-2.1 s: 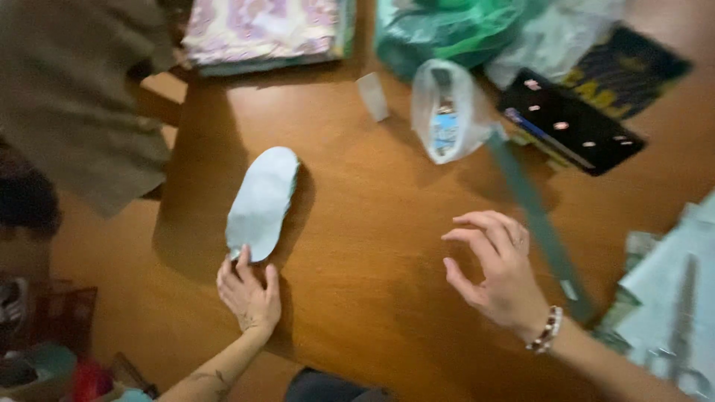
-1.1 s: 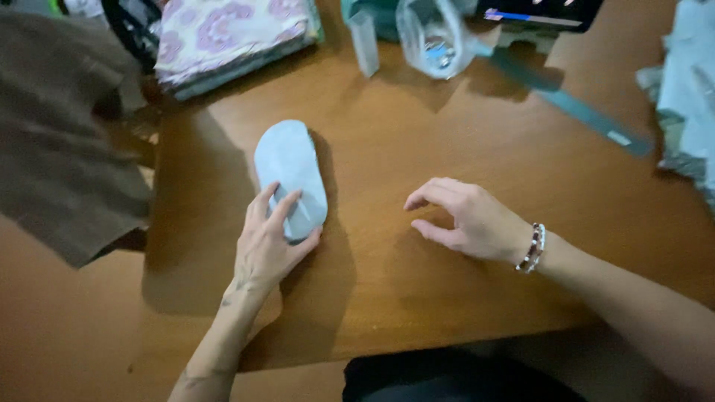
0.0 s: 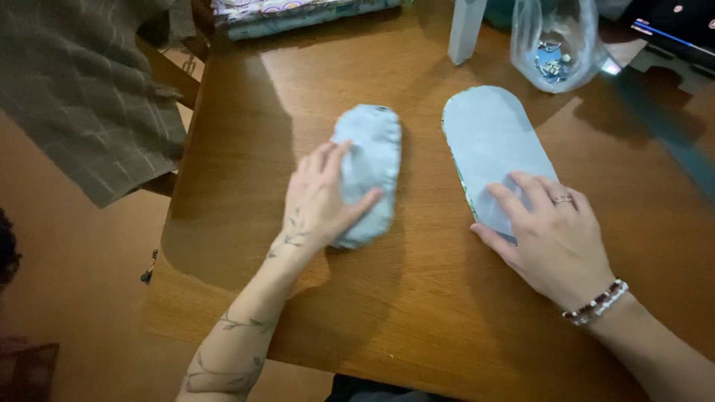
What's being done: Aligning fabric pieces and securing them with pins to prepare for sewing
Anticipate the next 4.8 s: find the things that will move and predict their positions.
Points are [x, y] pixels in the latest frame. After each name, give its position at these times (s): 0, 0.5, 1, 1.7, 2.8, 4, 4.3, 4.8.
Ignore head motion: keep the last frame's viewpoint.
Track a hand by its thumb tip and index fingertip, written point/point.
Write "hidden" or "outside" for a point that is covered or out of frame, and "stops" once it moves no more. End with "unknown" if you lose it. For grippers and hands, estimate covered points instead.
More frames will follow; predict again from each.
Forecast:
pinned light blue fabric pouch with dark green strap: [366, 176] [457, 243] [465, 294] [461, 264] [447, 282] [424, 308] [421, 307] [429, 282]
left hand: [381, 191]/[349, 145] [435, 260]/[430, 219] [428, 251]/[429, 246] [412, 244]/[410, 230] [438, 256]/[435, 261] [439, 266]/[440, 256] [439, 262]/[439, 249] [419, 235]/[418, 222]
right hand: [478, 228]/[494, 191] [470, 226]/[480, 185] [448, 258]/[452, 251] [507, 204]/[512, 203] [461, 235]/[466, 241] [454, 253]/[453, 250] [453, 242]/[455, 244] [467, 229]/[469, 229]

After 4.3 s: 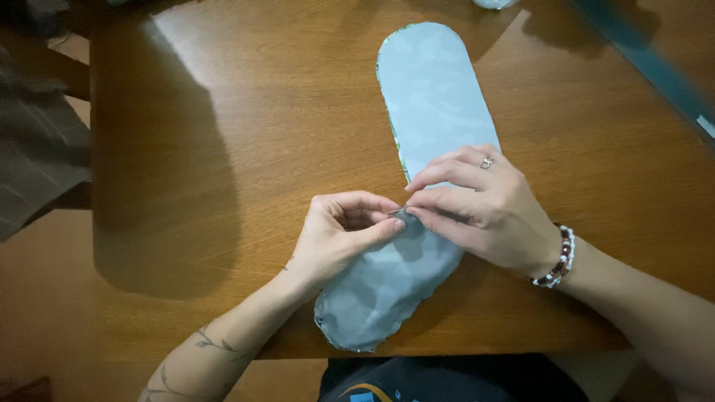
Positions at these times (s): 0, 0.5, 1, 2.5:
pinned light blue fabric pouch with dark green strap: [388, 281] [393, 252] [407, 267] [400, 297]
left hand: [401, 228]/[400, 214] [375, 203]/[371, 188] [388, 210]/[392, 194] [398, 234]/[403, 221]
right hand: [410, 205]/[412, 206] [424, 187]/[426, 186] [429, 177]/[429, 178] [415, 215]/[416, 218]

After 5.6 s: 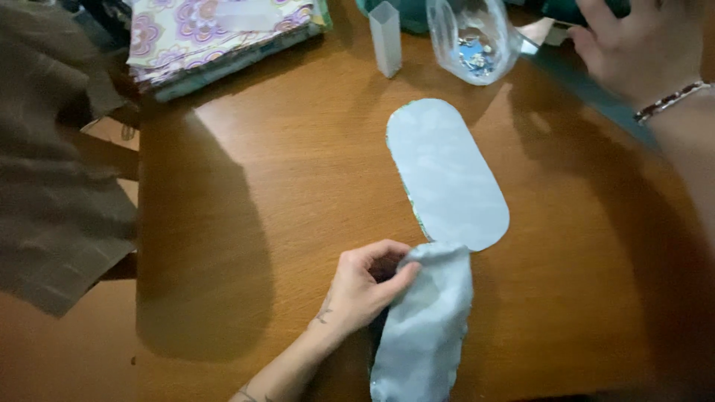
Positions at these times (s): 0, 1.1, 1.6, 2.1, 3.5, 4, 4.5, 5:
pinned light blue fabric pouch with dark green strap: [422, 326] [449, 326] [439, 332] [451, 339] [475, 335] [458, 305] [472, 319] [478, 323]
left hand: [416, 267]/[415, 263] [411, 260]/[418, 258] [414, 268]/[417, 261] [424, 282]/[426, 262] [425, 281]/[422, 267] [402, 261]/[394, 259] [412, 265]/[418, 252] [417, 281]/[421, 264]
right hand: [578, 26]/outside [440, 261]/[423, 243] [439, 257]/[433, 248] [436, 261]/[427, 252] [433, 259]/[427, 260] [449, 236]/[445, 235] [442, 258]/[435, 259] [442, 257]/[440, 251]

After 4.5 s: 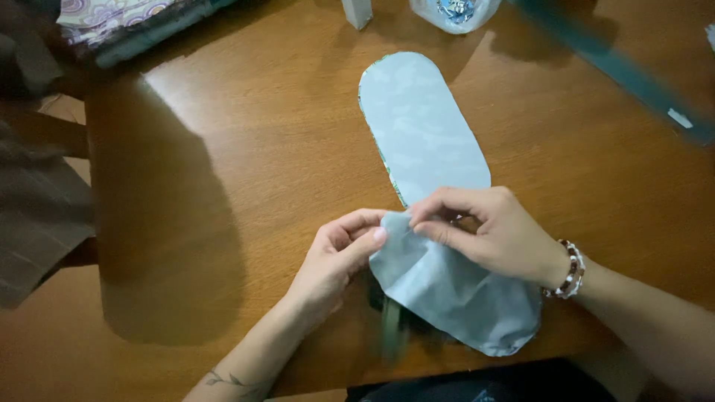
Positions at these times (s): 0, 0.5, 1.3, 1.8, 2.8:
pinned light blue fabric pouch with dark green strap: [452, 287] [458, 292] [463, 298] [454, 301] [438, 297]
left hand: [389, 234]/[396, 220] [394, 251]/[398, 233] [403, 258]/[368, 195] [397, 251]/[386, 209] [389, 246]/[362, 214]
right hand: [419, 225]/[413, 227] [418, 224]/[417, 218] [403, 241]/[394, 236] [418, 218]/[421, 212] [408, 230]/[410, 225]

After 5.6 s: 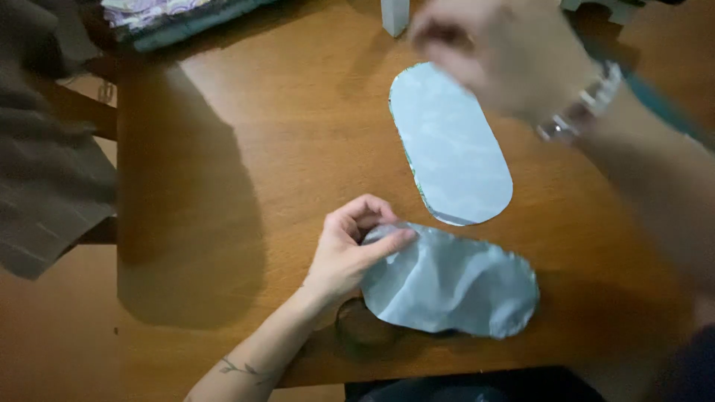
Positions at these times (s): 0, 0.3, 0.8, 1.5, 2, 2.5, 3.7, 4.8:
pinned light blue fabric pouch with dark green strap: [447, 281] [440, 272] [440, 271] [426, 276] [427, 277] [422, 272] [399, 313] [397, 303]
left hand: [412, 236]/[391, 228] [403, 232]/[383, 224] [402, 230]/[384, 220] [412, 244]/[417, 242] [418, 248]/[423, 241] [390, 249]/[395, 240] [418, 263]/[417, 254] [416, 249]/[422, 237]
right hand: [427, 74]/[419, 72] [428, 236]/[430, 224] [437, 218]/[446, 212] [436, 239]/[440, 236] [435, 234]/[438, 232] [475, 207]/[478, 207] [432, 252]/[434, 245] [446, 229]/[448, 228]

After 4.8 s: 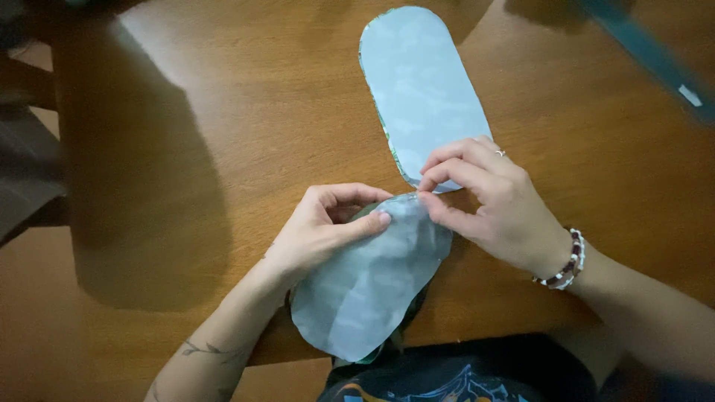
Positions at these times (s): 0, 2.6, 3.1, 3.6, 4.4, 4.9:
pinned light blue fabric pouch with dark green strap: [371, 277] [365, 266] [366, 266] [364, 255] [370, 257] [385, 262]
left hand: [390, 218]/[398, 205] [376, 201]/[384, 184] [377, 204]/[387, 187] [370, 192]/[383, 174] [370, 189]/[372, 183] [379, 198]/[387, 192]
right hand: [423, 196]/[425, 195] outside unknown

